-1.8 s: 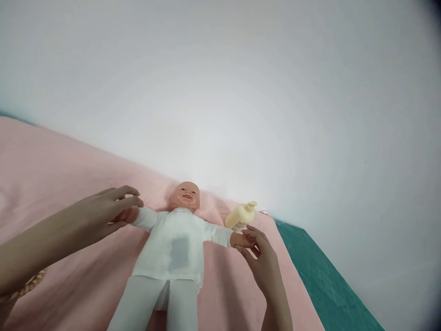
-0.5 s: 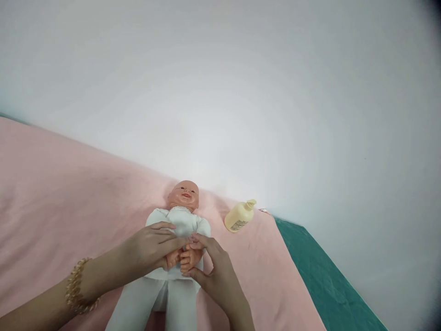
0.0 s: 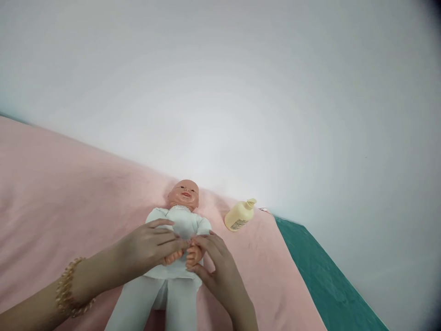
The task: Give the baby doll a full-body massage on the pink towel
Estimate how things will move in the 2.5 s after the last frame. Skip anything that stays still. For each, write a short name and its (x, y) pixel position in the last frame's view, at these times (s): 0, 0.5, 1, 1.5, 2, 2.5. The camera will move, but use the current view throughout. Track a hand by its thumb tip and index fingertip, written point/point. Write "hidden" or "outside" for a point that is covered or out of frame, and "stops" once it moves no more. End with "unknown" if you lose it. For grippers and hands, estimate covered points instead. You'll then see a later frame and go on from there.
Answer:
left hand: (172, 243)/(186, 247) (105, 202)/(115, 194) unknown
right hand: (190, 266)/(192, 239) (244, 248)/(245, 231) (244, 270)/(243, 263) (244, 252)/(243, 243) (225, 243)/(227, 229) (199, 265)/(195, 247)

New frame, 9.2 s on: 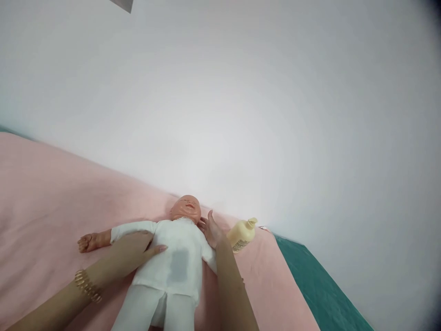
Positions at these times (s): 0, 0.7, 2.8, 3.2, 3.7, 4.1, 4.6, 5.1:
right hand: (211, 209)/(194, 216) (203, 204)/(188, 209) (231, 258)/(227, 240) (208, 253)/(203, 235) (187, 269)/(183, 251) (192, 268)/(180, 246) (235, 266)/(230, 243) (237, 282)/(231, 270)

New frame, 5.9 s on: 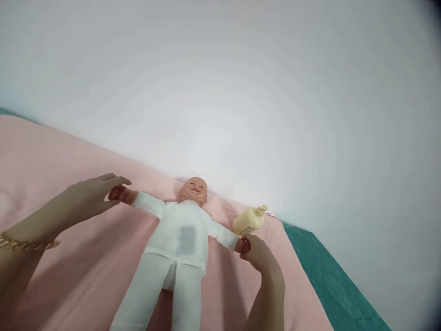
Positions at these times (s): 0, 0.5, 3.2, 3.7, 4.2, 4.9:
left hand: (118, 192)/(127, 186) (173, 224)/(186, 216) unknown
right hand: (246, 257)/(240, 247) (226, 245)/(216, 227) (242, 262)/(242, 254) (234, 235)/(232, 214) (203, 252)/(193, 229) (224, 243)/(216, 224)

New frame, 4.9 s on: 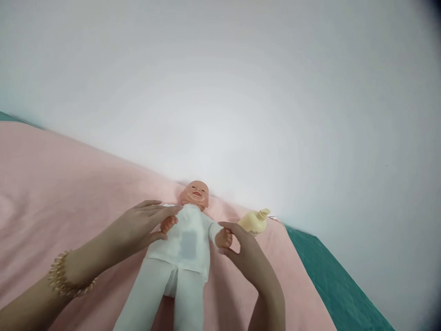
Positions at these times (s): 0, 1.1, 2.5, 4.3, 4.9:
right hand: (226, 249)/(218, 229) (244, 273)/(236, 260) (208, 254)/(189, 243) (246, 269)/(239, 261) (245, 251)/(237, 234)

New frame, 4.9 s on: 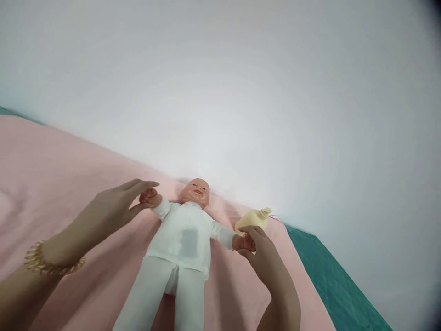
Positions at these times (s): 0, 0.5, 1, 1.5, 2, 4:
left hand: (147, 199)/(154, 187) (174, 227)/(185, 226) (185, 235)/(189, 235) (172, 224)/(174, 228) unknown
right hand: (247, 250)/(238, 233) (214, 246)/(199, 223) (206, 248)/(187, 231) (237, 245)/(225, 226) (248, 259)/(238, 236) (234, 253)/(232, 236)

